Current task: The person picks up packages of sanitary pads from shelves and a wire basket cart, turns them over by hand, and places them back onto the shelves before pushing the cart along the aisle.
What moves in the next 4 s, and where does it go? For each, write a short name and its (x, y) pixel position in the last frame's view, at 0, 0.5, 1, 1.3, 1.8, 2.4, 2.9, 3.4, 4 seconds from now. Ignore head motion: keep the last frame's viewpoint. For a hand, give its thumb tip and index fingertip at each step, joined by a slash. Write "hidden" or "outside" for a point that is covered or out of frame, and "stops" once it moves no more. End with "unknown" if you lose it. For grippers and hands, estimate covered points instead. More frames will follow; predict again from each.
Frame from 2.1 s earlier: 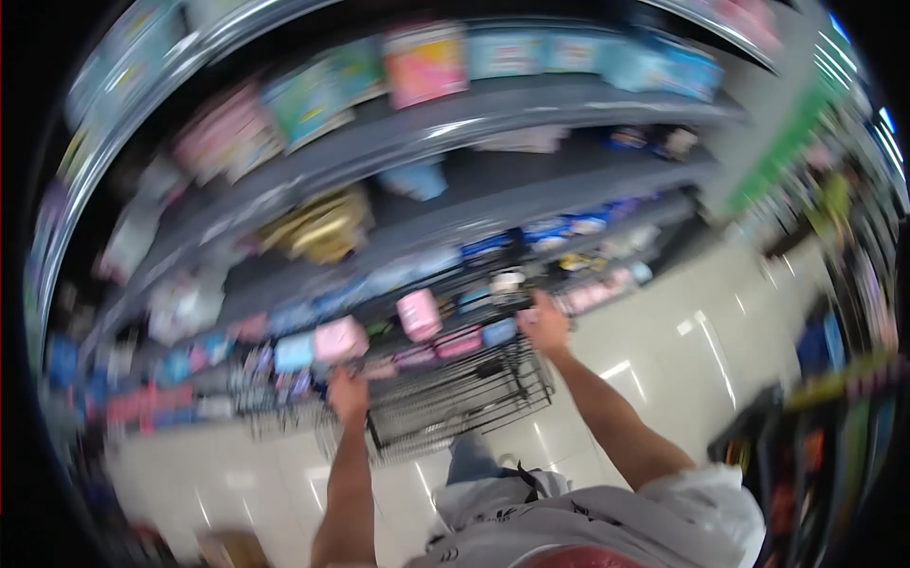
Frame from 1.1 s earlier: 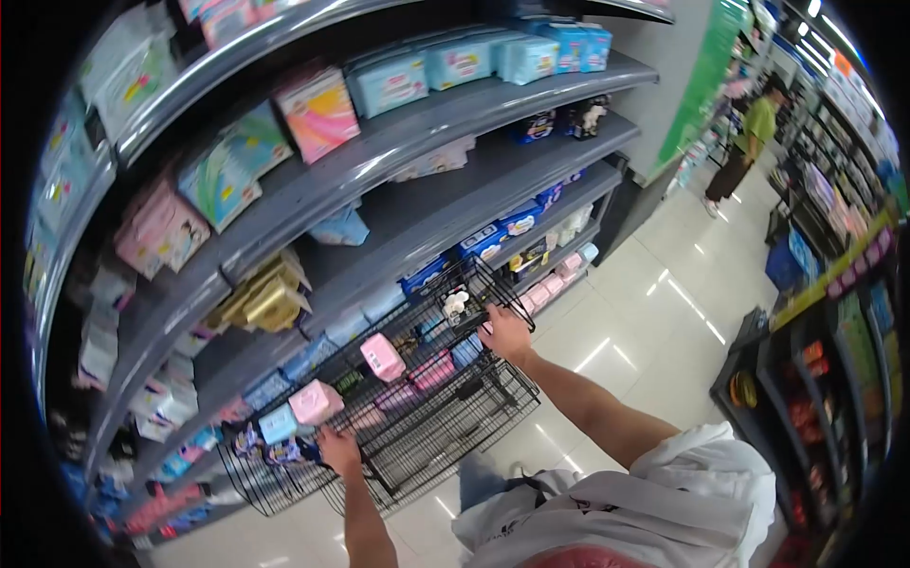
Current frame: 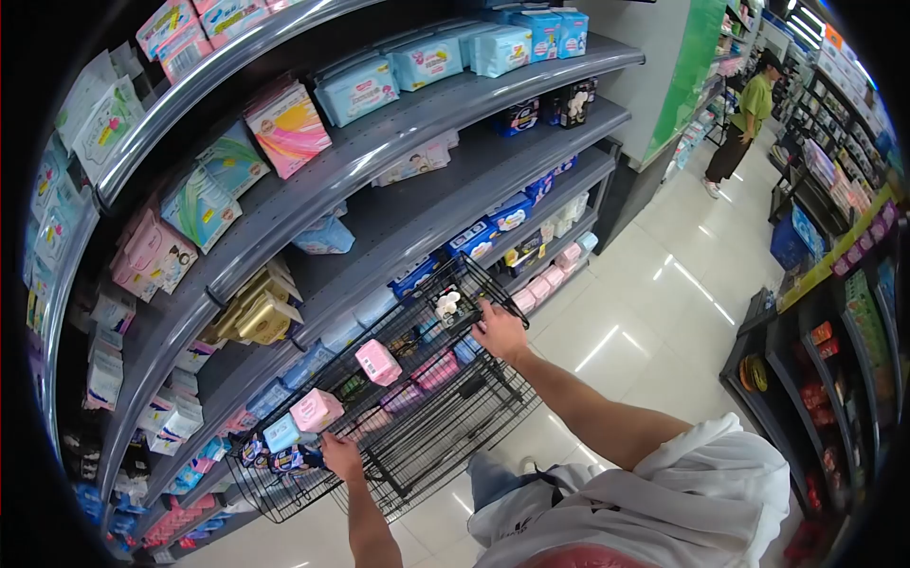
right hand: (476, 327)/(484, 304) (474, 330)/(480, 300) (474, 331)/(482, 310) (473, 330)/(483, 311) (473, 328)/(484, 317) (475, 327)/(484, 311) (478, 328)/(490, 318) (468, 330)/(468, 293) (457, 337)/(447, 296)

